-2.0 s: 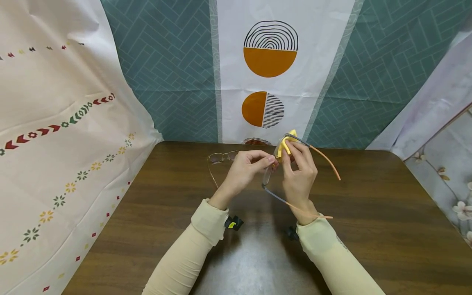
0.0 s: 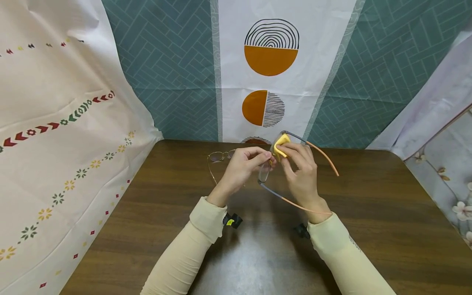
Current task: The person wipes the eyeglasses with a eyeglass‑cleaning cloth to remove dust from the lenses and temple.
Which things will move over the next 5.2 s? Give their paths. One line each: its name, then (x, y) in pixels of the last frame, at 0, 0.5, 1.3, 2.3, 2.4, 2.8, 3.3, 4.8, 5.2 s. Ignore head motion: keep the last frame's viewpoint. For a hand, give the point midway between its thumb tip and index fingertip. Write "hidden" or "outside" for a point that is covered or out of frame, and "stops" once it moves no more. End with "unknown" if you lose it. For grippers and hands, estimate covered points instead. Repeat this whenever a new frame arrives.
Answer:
gray eyeglasses with orange temples: (271, 156) (271, 156) (275, 157) (269, 151) (267, 149) (269, 147) (271, 150) (267, 147) (269, 150)
yellow cleaning cloth: (281, 146) (281, 148) (289, 144) (282, 161) (283, 164) (272, 173) (270, 170) (271, 180) (270, 170)
left hand: (270, 156) (271, 157) (274, 158) (267, 151) stops
right hand: (278, 150) (279, 154) (288, 144) (290, 153) (289, 156) (275, 163) (270, 160) (272, 171) (271, 159)

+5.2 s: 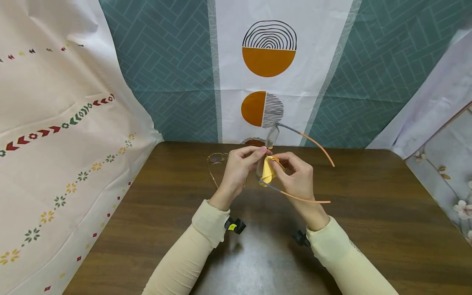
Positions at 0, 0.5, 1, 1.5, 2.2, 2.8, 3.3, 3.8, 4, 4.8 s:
gray eyeglasses with orange temples: (268, 151) (267, 151) (265, 148) (269, 151) (268, 151) (270, 153) (266, 148) (261, 145) (260, 144) (260, 136)
yellow cleaning cloth: (268, 170) (264, 175) (266, 182) (269, 173) (264, 183) (267, 185) (275, 186) (282, 181) (285, 182) (301, 185)
left hand: (265, 150) (264, 150) (262, 149) (266, 151) (265, 150) (268, 153) (263, 149) (259, 146) (259, 145) (257, 134)
right hand: (269, 160) (260, 169) (264, 178) (267, 163) (258, 177) (261, 181) (271, 179) (283, 176) (287, 177) (304, 183)

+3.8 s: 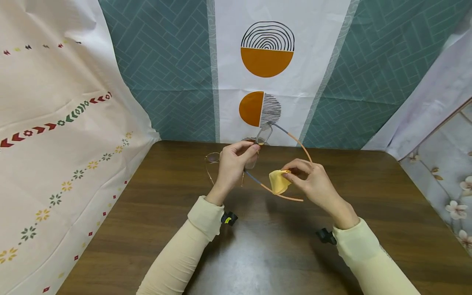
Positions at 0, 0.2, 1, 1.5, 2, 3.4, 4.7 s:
gray eyeglasses with orange temples: (258, 145) (258, 144) (258, 136) (261, 140) (267, 143) (274, 153) (275, 157)
yellow cleaning cloth: (279, 181) (282, 182) (297, 184) (292, 185) (282, 189) (254, 231) (262, 230)
left hand: (257, 146) (256, 144) (255, 134) (259, 139) (265, 144) (274, 153) (274, 155)
right hand: (280, 175) (283, 177) (300, 182) (295, 184) (286, 189) (258, 223) (269, 220)

